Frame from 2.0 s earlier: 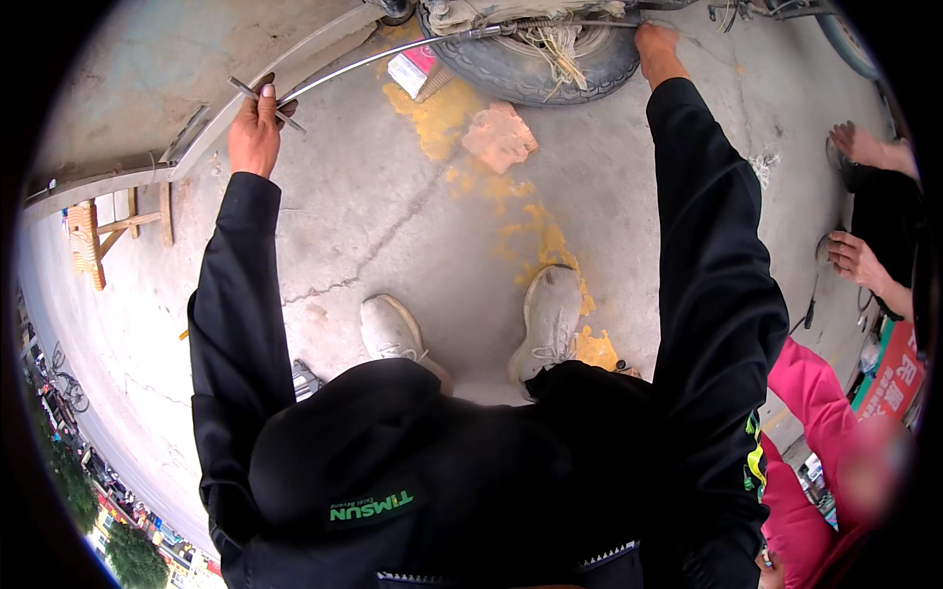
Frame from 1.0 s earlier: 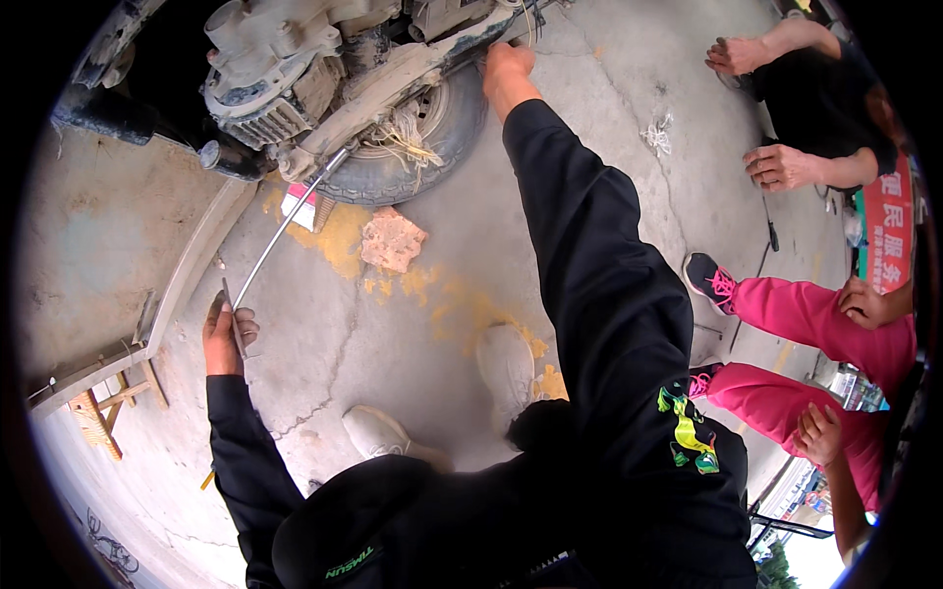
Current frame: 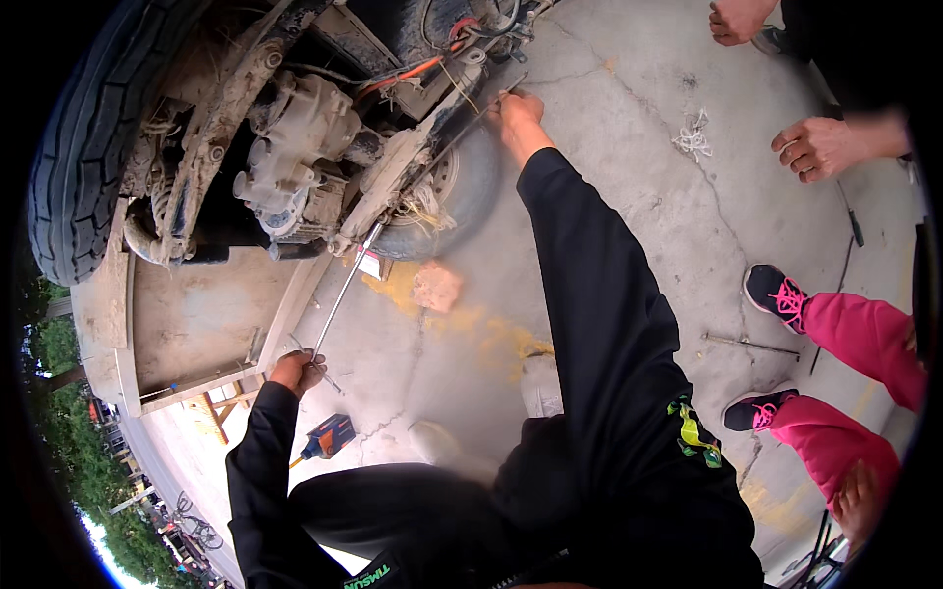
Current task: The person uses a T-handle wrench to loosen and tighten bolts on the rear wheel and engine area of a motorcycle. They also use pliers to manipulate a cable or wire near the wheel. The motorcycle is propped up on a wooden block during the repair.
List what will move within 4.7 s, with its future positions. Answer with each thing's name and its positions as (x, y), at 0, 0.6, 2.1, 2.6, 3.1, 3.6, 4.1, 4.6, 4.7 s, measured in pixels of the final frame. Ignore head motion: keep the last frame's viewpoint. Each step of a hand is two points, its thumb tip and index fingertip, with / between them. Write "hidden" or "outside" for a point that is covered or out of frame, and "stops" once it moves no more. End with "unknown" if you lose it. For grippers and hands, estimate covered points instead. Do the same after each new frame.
long dark metal wrench: (454, 141) (473, 147) (454, 153) (462, 149) (473, 144) stops
left hand: (307, 352)/(314, 351) (309, 342)/(311, 336) (305, 336)/(319, 332) (310, 360)/(305, 331) (300, 328)/(319, 340) (307, 366)/(299, 340) (315, 353)/(306, 337) stops
right hand: (499, 89)/(497, 89) (561, 85)/(544, 90) (555, 79)/(539, 77) (557, 87)/(544, 86) (561, 82)/(549, 82) (543, 85)/(524, 83) (537, 88)/(536, 82) (552, 89)/(535, 83) (556, 92)/(533, 85)

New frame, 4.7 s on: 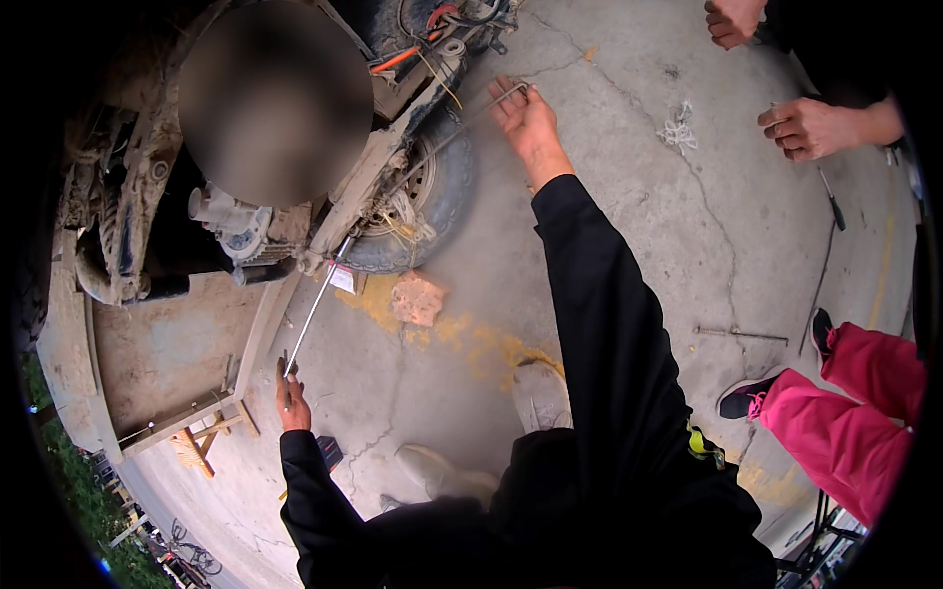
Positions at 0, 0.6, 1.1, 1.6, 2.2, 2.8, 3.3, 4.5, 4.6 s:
long dark metal wrench: (445, 140) (433, 145) (437, 144) (437, 145) (432, 146) (437, 148) (429, 154) (437, 150) (438, 149)
left hand: (288, 376)/(281, 361) (284, 361)/(293, 355) (278, 373)/(290, 371) (288, 375)/(288, 360) (280, 363)/(307, 367) (302, 379)/(293, 360) (269, 375)/(274, 365) (290, 381)/(280, 369) (292, 377)/(283, 366)
right hand: (533, 85)/(509, 79) (529, 74)/(506, 72) (522, 74)/(507, 74) (527, 73)/(518, 74) (521, 68)/(515, 69) (532, 72)/(522, 71) (519, 72)/(517, 74) (519, 87)/(499, 85) (520, 87)/(501, 85)

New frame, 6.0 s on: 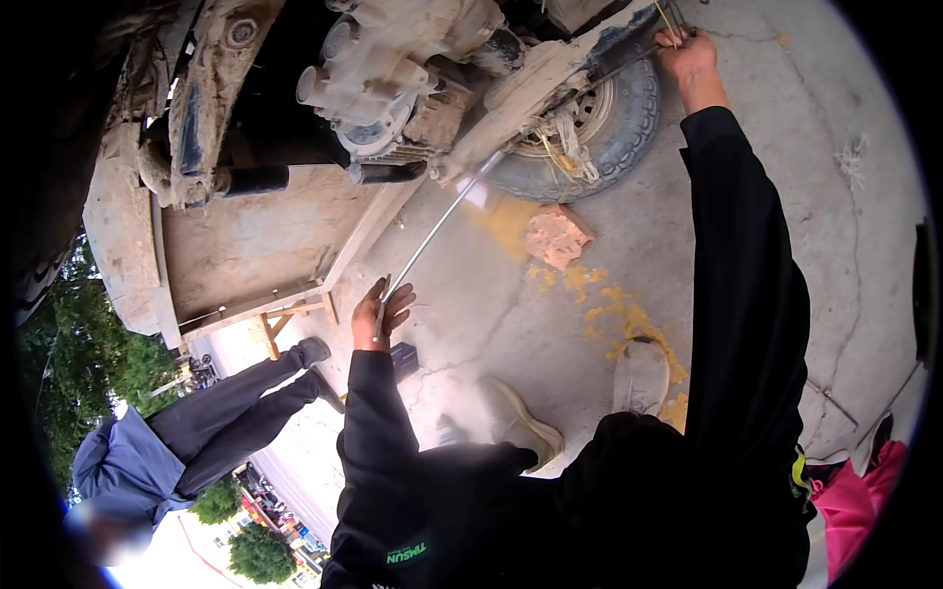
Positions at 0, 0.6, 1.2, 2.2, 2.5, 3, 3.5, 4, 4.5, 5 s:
silver T-handle socket wrench: (438, 225) (433, 212) (448, 220) (453, 213) (432, 207) (454, 202) (451, 200) (449, 202) (448, 200) (452, 210)
left hand: (380, 292)/(389, 278) (360, 267)/(388, 285) (381, 318)/(399, 284) (395, 274)/(393, 260) (372, 282)/(387, 250) (407, 274)/(403, 248) (400, 267)/(397, 248) (400, 269)/(396, 250) (384, 251)/(408, 258) (402, 255)/(416, 275)
right hand: (692, 27)/(684, 28) (709, 36)/(706, 36) (701, 35)/(693, 31) (698, 60)/(684, 68) (634, 146)/(647, 124) (560, 338)/(559, 323) (586, 355)/(587, 336) (588, 345)/(590, 330) (590, 345)/(592, 328) (419, 238)/(421, 246)

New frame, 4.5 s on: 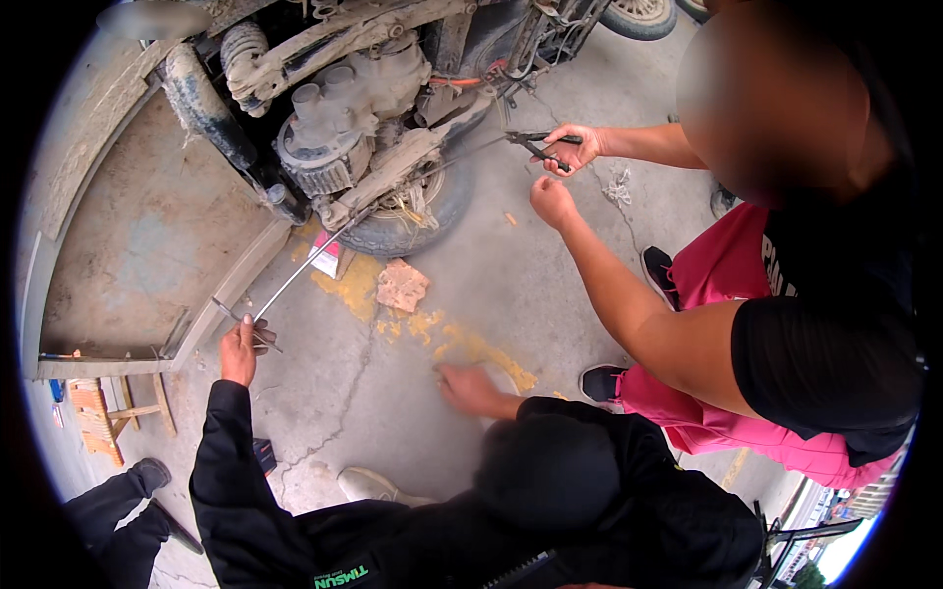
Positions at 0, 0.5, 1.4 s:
left hand: (246, 313)/(262, 327) (259, 322)/(274, 341) (250, 338)/(238, 318)
right hand: (444, 383)/(441, 370) (285, 293)/(281, 308) (286, 282)/(277, 296)

